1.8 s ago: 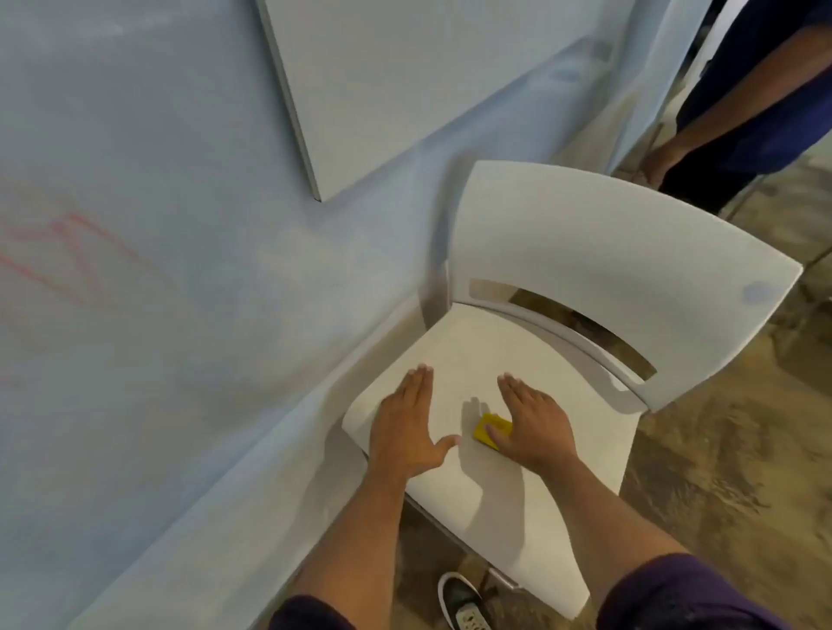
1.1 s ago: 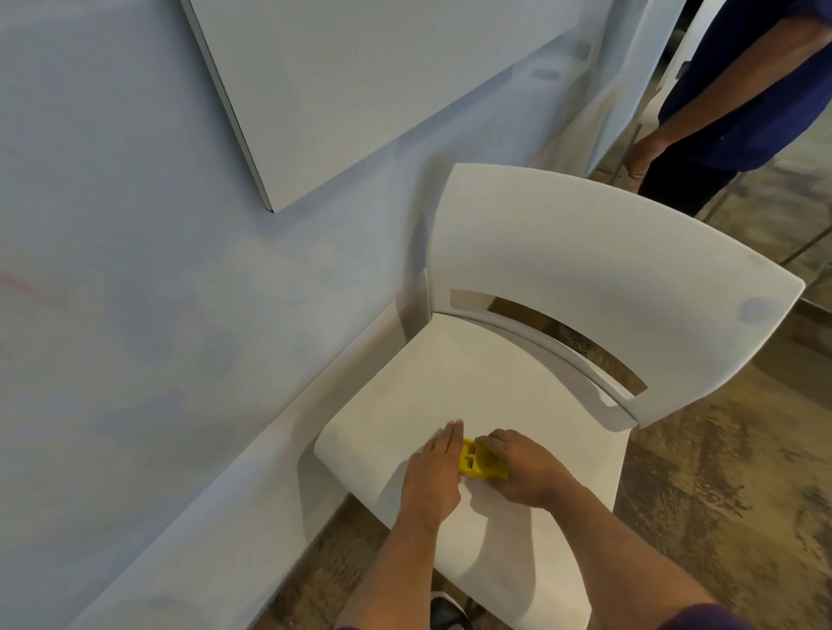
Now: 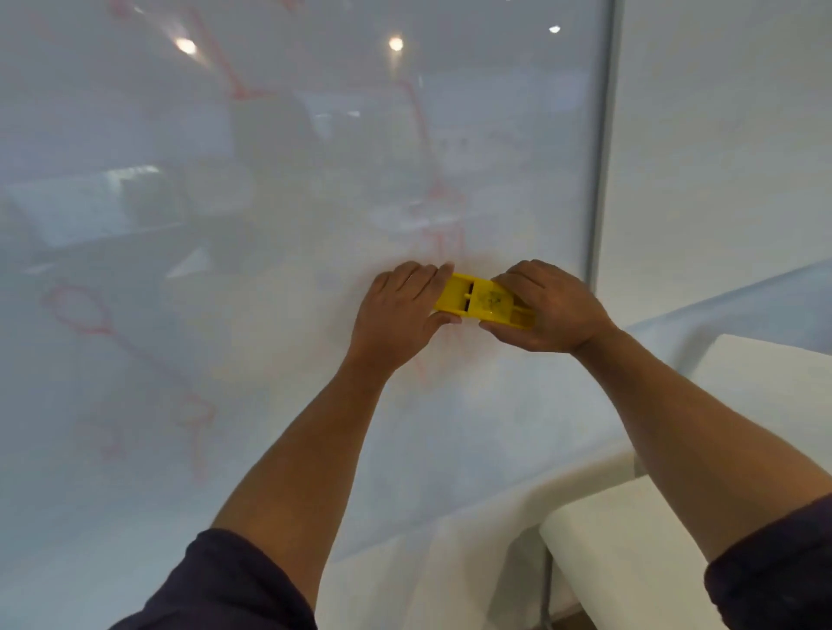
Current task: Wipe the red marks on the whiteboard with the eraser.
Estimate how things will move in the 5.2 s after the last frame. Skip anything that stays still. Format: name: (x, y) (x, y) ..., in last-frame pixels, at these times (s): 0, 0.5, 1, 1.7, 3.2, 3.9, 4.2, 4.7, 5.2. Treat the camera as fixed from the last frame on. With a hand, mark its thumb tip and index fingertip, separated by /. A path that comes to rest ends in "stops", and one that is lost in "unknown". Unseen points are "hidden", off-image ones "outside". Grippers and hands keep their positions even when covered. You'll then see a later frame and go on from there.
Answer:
yellow whiteboard eraser: (484, 300) (317, 229) (203, 89) (53, 172) (39, 185) outside outside outside (135, 165)
left hand: (456, 311)/(438, 263) (206, 229)/(142, 165) outside outside outside outside outside stops
right hand: (485, 320)/(500, 279) (330, 245)/(350, 214) (241, 119)/(241, 42) (105, 166)/(47, 115) (105, 208)/(35, 176) outside outside (262, 50)/outside (203, 178)/(142, 141)

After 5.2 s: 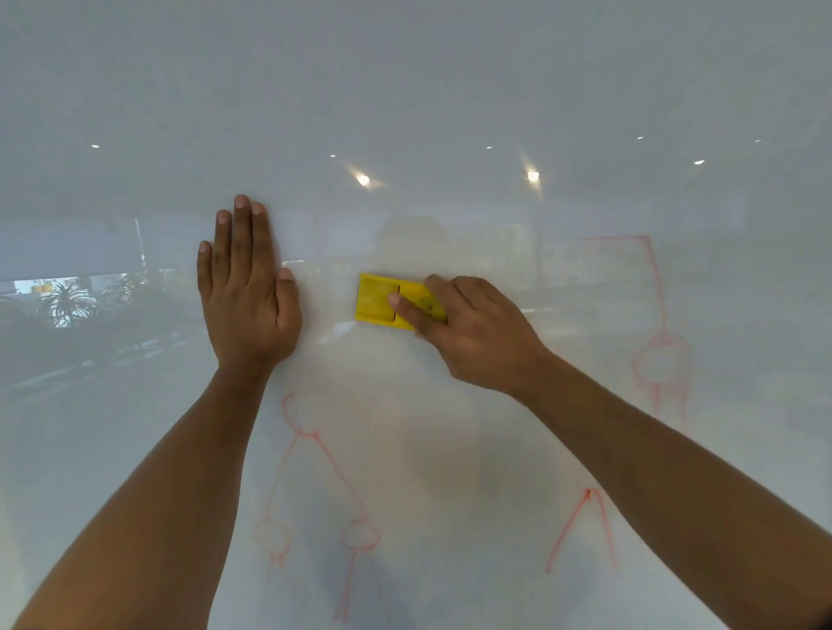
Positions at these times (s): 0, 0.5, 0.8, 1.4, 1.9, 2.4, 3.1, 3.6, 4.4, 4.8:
yellow whiteboard eraser: (404, 304) (606, 235) (625, 269) (625, 304) (346, 395) (316, 475) (334, 554) (290, 521) (412, 444) (329, 444)
left hand: (271, 269)/(243, 208) (270, 270)/(242, 213) (270, 270)/(241, 215) (269, 293)/(241, 241) (254, 314)/(241, 257) (251, 318)/(234, 264) (237, 361)/(217, 311) (230, 406)/(202, 360) (228, 432)/(196, 389) (232, 437)/(201, 390)
right hand: (439, 312)/(405, 280) (606, 261)/(613, 230) (637, 291)/(627, 251) (611, 336)/(627, 305) (375, 403)/(339, 390) (319, 468)/(308, 460) (353, 538)/(324, 534) (306, 523)/(279, 516) (437, 467)/(408, 444) (361, 458)/(321, 452)

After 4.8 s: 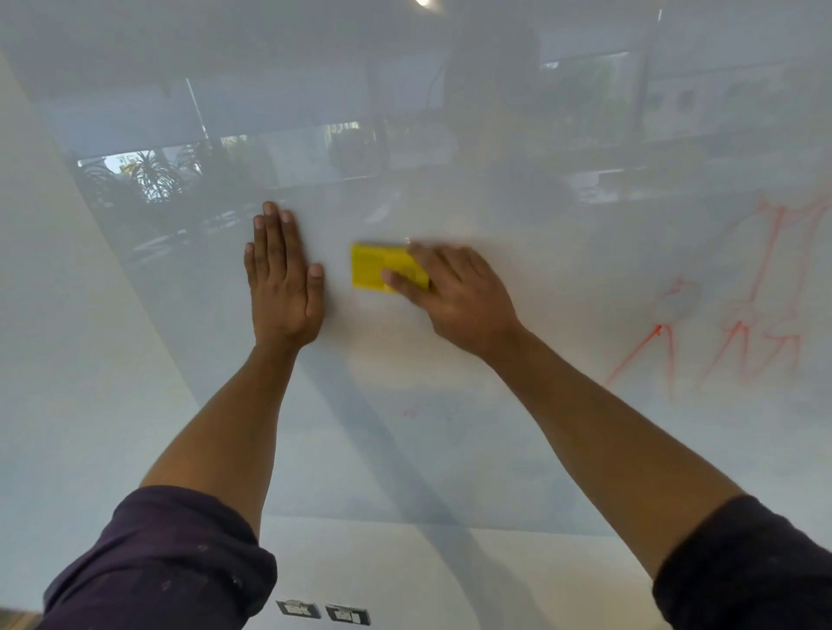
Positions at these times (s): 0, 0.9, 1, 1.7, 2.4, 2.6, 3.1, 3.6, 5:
yellow whiteboard eraser: (395, 268) (367, 327) (388, 413) (439, 376) (508, 259) (476, 323) (646, 180) (638, 231) (692, 293)
left hand: (307, 261)/(274, 217) (301, 265)/(275, 219) (303, 265)/(276, 220) (329, 316)/(295, 286) (379, 283)/(350, 240) (384, 280)/(353, 237) (480, 210)/(468, 149) (538, 181)/(533, 110) (590, 238)/(614, 178)
right hand: (425, 282)/(388, 274) (392, 352)/(362, 348) (397, 422)/(387, 421) (478, 376)/(446, 372) (526, 290)/(506, 260) (514, 322)/(477, 310) (624, 237)/(627, 194) (677, 250)/(651, 215) (737, 316)/(708, 272)

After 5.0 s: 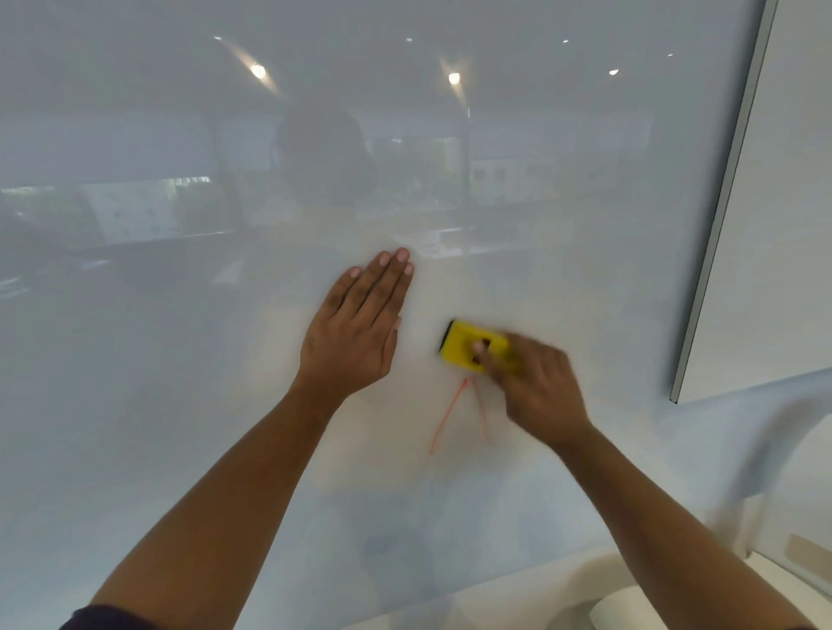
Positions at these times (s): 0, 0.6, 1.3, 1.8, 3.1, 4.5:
yellow whiteboard eraser: (482, 349) (481, 362) (481, 370) (448, 435) (557, 413) (417, 491)
left hand: (390, 310)/(397, 257) (395, 321)/(399, 269) (391, 382)/(398, 339) (389, 383)/(396, 340) (391, 386)/(398, 343) (384, 396)/(394, 356)
right hand: (517, 365)/(488, 331) (496, 394)/(485, 354) (472, 412)/(464, 374) (490, 443)/(446, 424) (523, 437)/(552, 402) (456, 478)/(421, 460)

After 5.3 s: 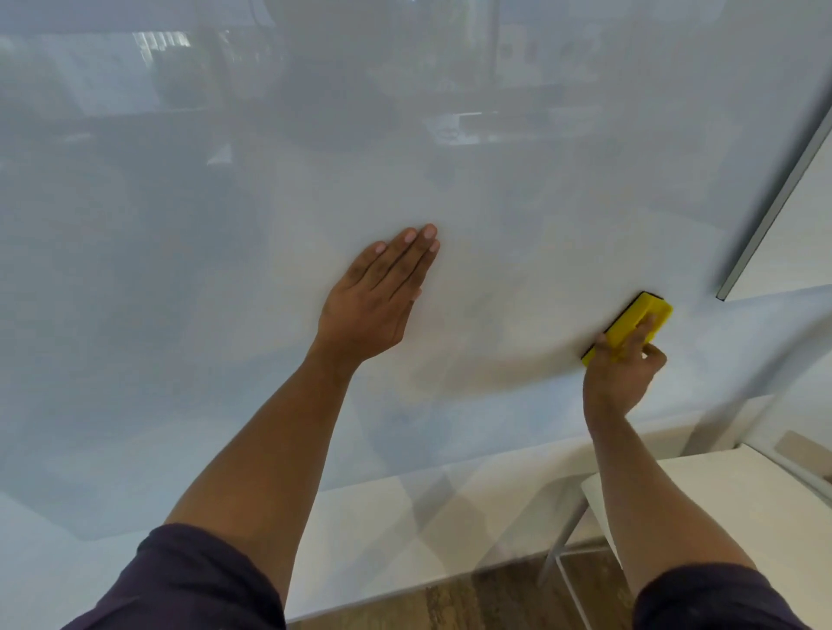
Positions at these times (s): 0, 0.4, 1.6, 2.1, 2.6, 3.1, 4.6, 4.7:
yellow whiteboard eraser: (628, 331) (442, 347) (260, 341) (249, 420) (228, 377) (366, 442) (439, 428) (483, 396)
left hand: (406, 279)/(423, 235) (376, 286)/(396, 244) (163, 301)/(136, 245) (146, 310)/(117, 254) (124, 319)/(79, 267) (209, 330)/(166, 278) (287, 346)/(259, 297) (287, 347)/(259, 297)
right hand: (600, 336)/(650, 313) (476, 348)/(457, 313) (289, 347)/(242, 337) (257, 435)/(236, 430) (262, 387)/(223, 381) (367, 451)/(354, 451) (443, 429)/(438, 430) (494, 399)/(473, 404)

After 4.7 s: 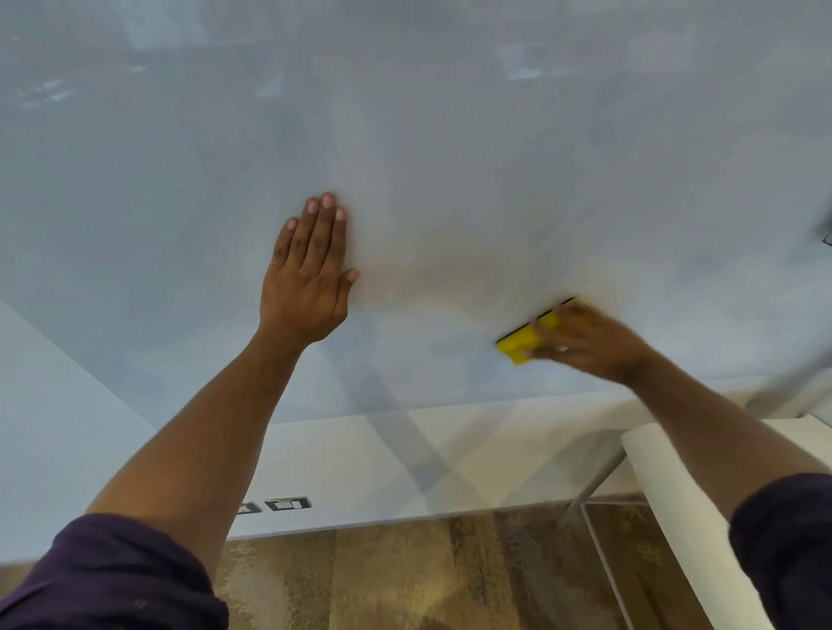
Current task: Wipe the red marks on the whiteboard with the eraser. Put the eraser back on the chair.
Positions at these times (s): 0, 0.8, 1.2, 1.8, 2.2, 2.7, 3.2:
yellow whiteboard eraser: (537, 331) (485, 350) (574, 348) (545, 351) (671, 403) (806, 505) outside
left hand: (347, 261)/(324, 205) (347, 259)/(323, 204) (347, 262)/(326, 205) (516, 358)/(512, 312) (617, 430)/(628, 379) (716, 499)/(771, 467) (804, 528)/outside
right hand: (549, 334)/(525, 339) (489, 352)/(482, 359) (609, 361)/(571, 334) (551, 368)/(554, 324) (695, 434)/(708, 391) (816, 556)/outside (829, 613)/outside

